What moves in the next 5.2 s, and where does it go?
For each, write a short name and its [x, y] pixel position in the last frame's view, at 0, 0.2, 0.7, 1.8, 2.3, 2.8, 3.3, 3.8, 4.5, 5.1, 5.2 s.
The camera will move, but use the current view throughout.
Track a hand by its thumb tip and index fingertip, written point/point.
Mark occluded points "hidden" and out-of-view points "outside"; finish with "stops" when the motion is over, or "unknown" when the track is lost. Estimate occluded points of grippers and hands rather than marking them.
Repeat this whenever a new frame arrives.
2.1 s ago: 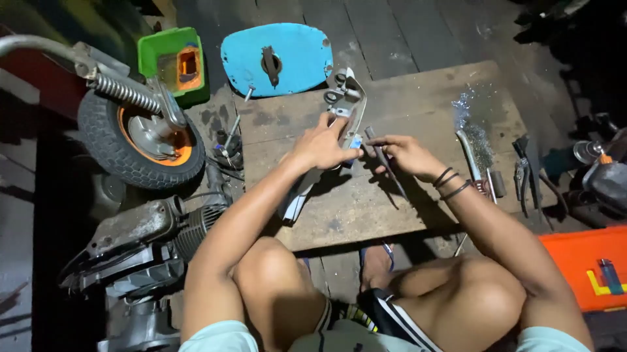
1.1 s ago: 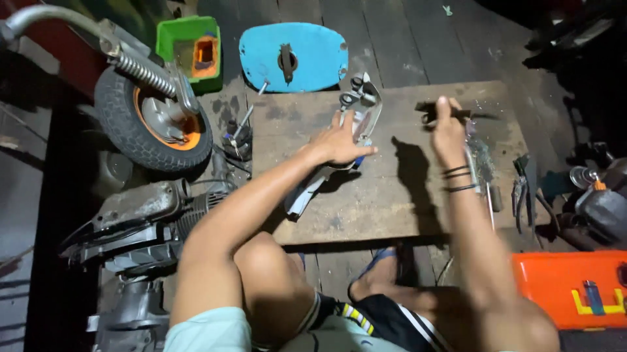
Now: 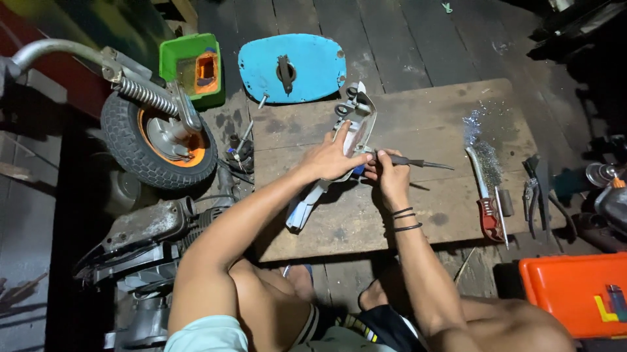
dark metal file wrapped with sandpaper: [410, 162] [411, 163] [409, 156] [406, 146] [399, 149] [405, 158] [397, 156] [403, 156] [409, 160] stops

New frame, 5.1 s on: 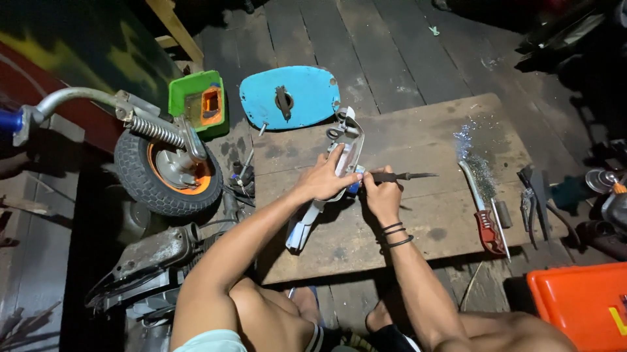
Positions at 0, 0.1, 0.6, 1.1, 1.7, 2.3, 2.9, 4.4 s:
dark metal file wrapped with sandpaper: [399, 176] [398, 176] [383, 176] [383, 177] [379, 191] [386, 178] [391, 176] [385, 190]
left hand: [365, 177]/[342, 145] [364, 175]/[342, 145] [363, 174]/[341, 143] [361, 173]/[341, 144] [362, 176]/[340, 145] [362, 175]/[341, 144] [362, 176]/[341, 145] [347, 169]/[344, 145]
right hand: [367, 173]/[375, 175] [366, 174]/[374, 176] [359, 175]/[363, 174] [361, 175]/[364, 181] [354, 183]/[357, 184] [366, 177]/[368, 181] [363, 177]/[372, 175] [356, 177]/[360, 178]

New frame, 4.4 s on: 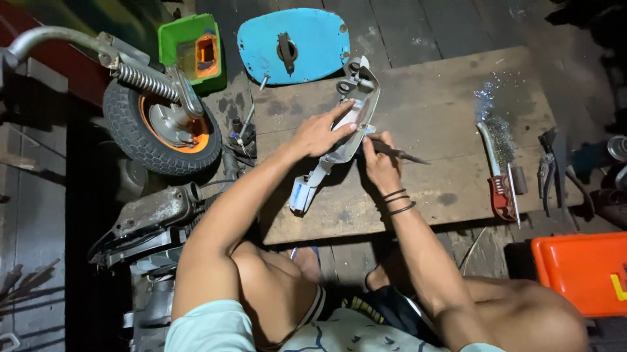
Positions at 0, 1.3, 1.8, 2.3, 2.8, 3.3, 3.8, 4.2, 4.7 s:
dark metal file wrapped with sandpaper: [396, 153] [402, 137] [400, 140] [402, 142] [394, 142] [391, 143] [402, 140] [388, 146] [391, 147]

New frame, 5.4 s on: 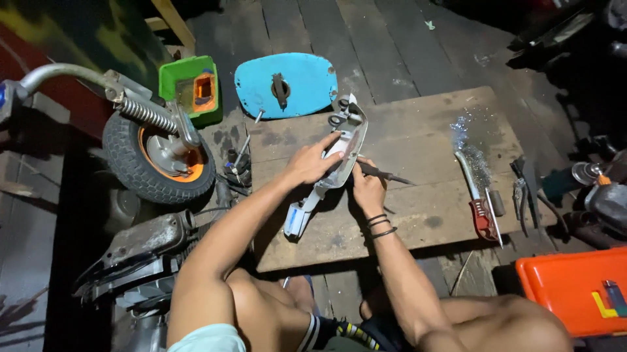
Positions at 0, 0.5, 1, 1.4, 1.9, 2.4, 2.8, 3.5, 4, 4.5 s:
white and blue metal scooter handlebar housing: [335, 166] [335, 165] [334, 165] [333, 166] [336, 166] [337, 168] [337, 168] [326, 153] [313, 133] [332, 136]
dark metal file wrapped with sandpaper: [382, 175] [377, 171] [386, 162] [379, 156] [422, 150] [455, 173] [462, 180] [447, 176] [465, 171] [452, 170]
left hand: [344, 155]/[340, 133] [343, 155]/[340, 133] [343, 153]/[339, 133] [344, 155]/[339, 132] [344, 154]/[342, 133] [342, 171]/[348, 152] [354, 190]/[355, 160] [332, 156]/[334, 151] [312, 138]/[302, 131] [335, 144]/[323, 139]
right hand: [355, 162]/[357, 158] [349, 157]/[349, 170] [354, 157]/[355, 158] [351, 153]/[354, 172] [412, 157]/[421, 150] [436, 171]/[431, 161] [440, 171]/[438, 162] [424, 168]/[427, 156] [438, 159]/[441, 149] [425, 157]/[430, 149]

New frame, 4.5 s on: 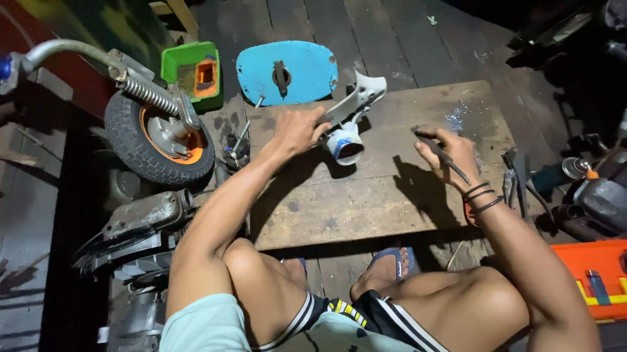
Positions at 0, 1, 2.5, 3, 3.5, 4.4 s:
white and blue metal scooter handlebar housing: [327, 119] [340, 124] [334, 118] stops
dark metal file wrapped with sandpaper: [441, 154] [403, 144] [376, 149] [377, 152] [400, 158] [413, 153]
left hand: [330, 127]/[318, 123] [337, 133]/[332, 125] [335, 125]/[328, 119] stops
right hand: [416, 141]/[421, 134] [376, 138]/[376, 137] [358, 143]/[361, 137] [355, 145]/[356, 129] [379, 142]/[380, 136] [402, 145]/[397, 133]

